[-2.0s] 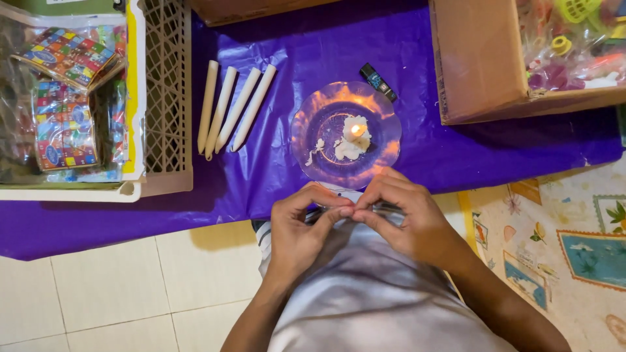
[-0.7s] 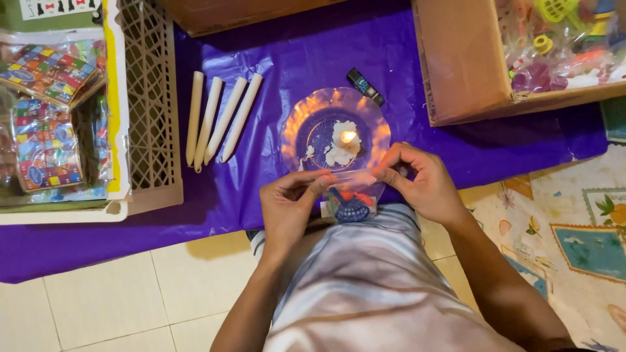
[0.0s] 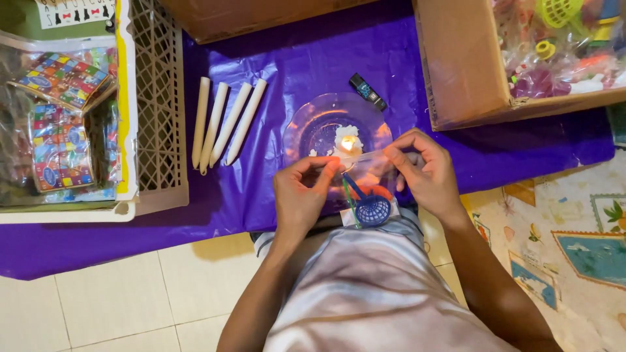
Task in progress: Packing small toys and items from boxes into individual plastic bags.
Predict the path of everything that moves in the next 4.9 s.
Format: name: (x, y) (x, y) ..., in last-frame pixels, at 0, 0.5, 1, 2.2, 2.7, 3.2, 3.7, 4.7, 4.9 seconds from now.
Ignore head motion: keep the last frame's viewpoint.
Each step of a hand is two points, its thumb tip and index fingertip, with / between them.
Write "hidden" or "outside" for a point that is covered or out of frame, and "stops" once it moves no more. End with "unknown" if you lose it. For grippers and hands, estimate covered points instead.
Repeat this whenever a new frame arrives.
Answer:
clear plastic bag with blue toy strainer and small toys: (368, 192) (369, 188) (372, 185) (354, 185) (346, 186) (340, 188) (338, 190) (346, 199) (345, 199)
left hand: (338, 162)/(337, 157) (342, 160)/(340, 156) (340, 155)/(340, 155) (321, 154)/(319, 152) (313, 154)/(310, 152) (309, 157)/(303, 156) (301, 162)/(298, 161) (326, 176)/(319, 181) (328, 174)/(320, 180)
right hand: (391, 149)/(388, 153) (391, 143)/(388, 148) (392, 138)/(392, 143) (374, 139)/(375, 144) (364, 141)/(366, 147) (356, 144)/(359, 150) (349, 148)/(355, 152) (358, 168)/(359, 167) (358, 171)/(356, 162)

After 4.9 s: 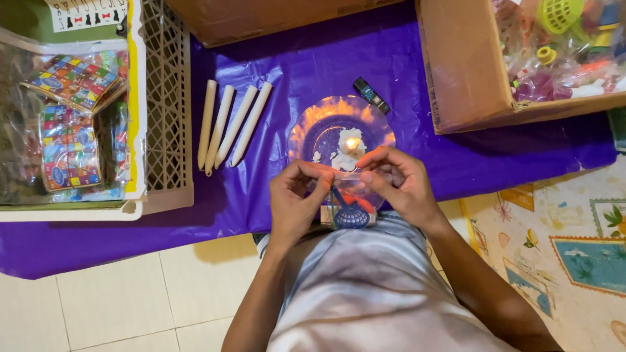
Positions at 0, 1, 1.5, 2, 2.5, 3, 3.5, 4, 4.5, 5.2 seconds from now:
clear plastic bag with blue toy strainer and small toys: (349, 200) (367, 207) (378, 209) (388, 211) (359, 202) (371, 193) (372, 187) (360, 185) (352, 186) (343, 187)
left hand: (332, 175)/(325, 181) (348, 177)/(344, 181) (357, 177)/(351, 182) (369, 183)/(365, 185) (336, 173)/(335, 175) (344, 158)/(344, 160) (343, 152)/(342, 154) (328, 154)/(327, 156) (319, 153)/(317, 155) (306, 155)/(307, 156)
right hand: (362, 172)/(360, 164) (393, 182)/(393, 182) (397, 186)/(401, 187) (409, 190)/(414, 190) (386, 181)/(388, 178) (405, 159)/(403, 161) (407, 154)/(404, 156) (394, 152)/(392, 152) (381, 148)/(381, 150) (367, 148)/(369, 149)

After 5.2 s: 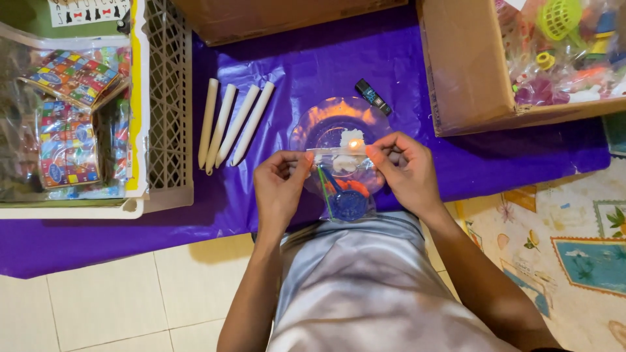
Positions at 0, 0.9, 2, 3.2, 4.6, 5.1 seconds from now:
clear plastic bag with blue toy strainer and small toys: (345, 188) (350, 202) (362, 196) (372, 192) (351, 187) (343, 188)
left hand: (309, 156)/(310, 157) (326, 175)/(325, 177) (334, 164)/(333, 168) (346, 157)/(344, 158) (320, 153)/(317, 156) (303, 158)/(304, 161)
right hand: (370, 150)/(372, 150) (365, 169)/(365, 164) (392, 165)/(394, 164) (406, 158)/(407, 162) (377, 151)/(381, 152) (363, 157)/(366, 153)

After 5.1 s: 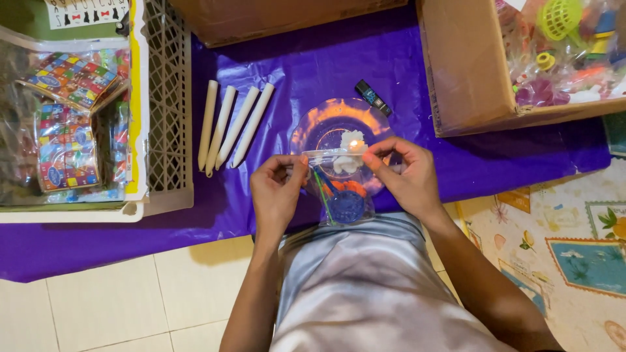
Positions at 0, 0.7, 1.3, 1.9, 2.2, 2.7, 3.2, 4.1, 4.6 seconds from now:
clear plastic bag with blue toy strainer and small toys: (343, 189) (334, 199) (342, 205) (351, 204) (357, 198) (373, 197) (365, 192) (344, 188) (336, 193)
left hand: (304, 159)/(305, 162) (292, 173)/(294, 174) (306, 180)/(308, 178) (325, 173)/(325, 173) (329, 163)/(329, 166) (351, 159)/(350, 160) (346, 156)/(344, 159) (314, 154)/(314, 156) (302, 162)/(304, 164)
right hand: (363, 158)/(367, 153) (357, 168)/(357, 164) (369, 167)/(370, 177) (377, 169)/(379, 174) (390, 164)/(390, 161) (409, 164)/(412, 164) (403, 160)/(405, 161) (375, 148)/(387, 146) (368, 158)/(381, 155)

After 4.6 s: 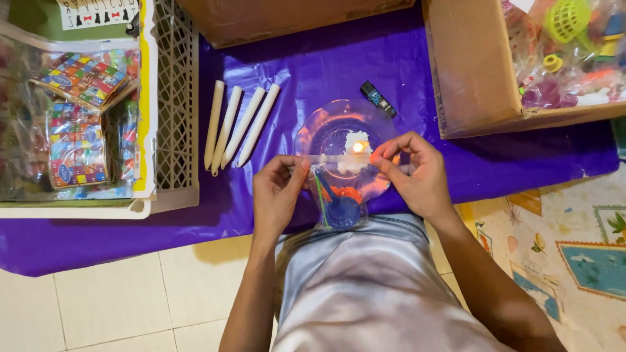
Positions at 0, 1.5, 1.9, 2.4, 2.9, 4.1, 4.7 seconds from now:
clear plastic bag with blue toy strainer and small toys: (339, 194) (359, 211) (358, 211) (358, 210) (360, 214) stops
left hand: (306, 163)/(308, 164) (356, 197)/(350, 201) (356, 198)/(351, 197) (340, 198)/(336, 195) (351, 201)/(346, 201) (345, 195)/(342, 194) (347, 190)/(346, 187)
right hand: (372, 158)/(385, 156) (370, 194)/(366, 195) (371, 194)/(365, 196) (378, 191)/(373, 192) (370, 199)/(368, 191) (370, 193)/(370, 192) (368, 183)/(368, 183)

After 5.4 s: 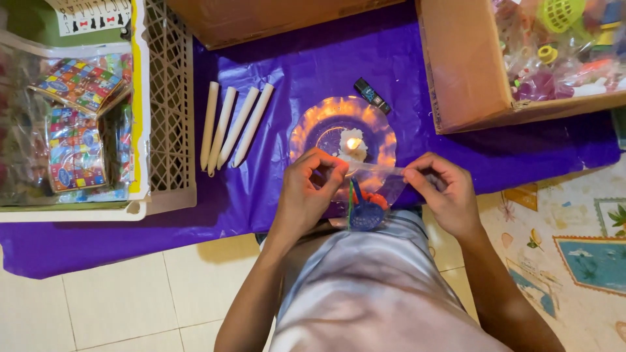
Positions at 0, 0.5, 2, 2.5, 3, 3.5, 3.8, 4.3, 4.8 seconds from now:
clear plastic bag with blue toy strainer and small toys: (370, 198) (374, 193) (340, 188) (336, 197) (339, 207) (339, 207) (338, 198) (356, 195) (369, 188)
left hand: (345, 167)/(344, 172) (351, 157)/(348, 164) (297, 163)/(297, 167) (288, 181)/(289, 186) (337, 195)/(333, 184) (338, 187)/(338, 191) (264, 162)/(272, 150) (328, 167)/(331, 169) (345, 154)/(347, 159)
right hand: (408, 172)/(405, 175) (415, 165)/(410, 170) (365, 152)/(366, 157) (354, 162)/(358, 164) (349, 186)/(351, 188) (344, 190)/(346, 193) (365, 177)/(368, 182) (390, 162)/(390, 166) (406, 159)/(406, 163)

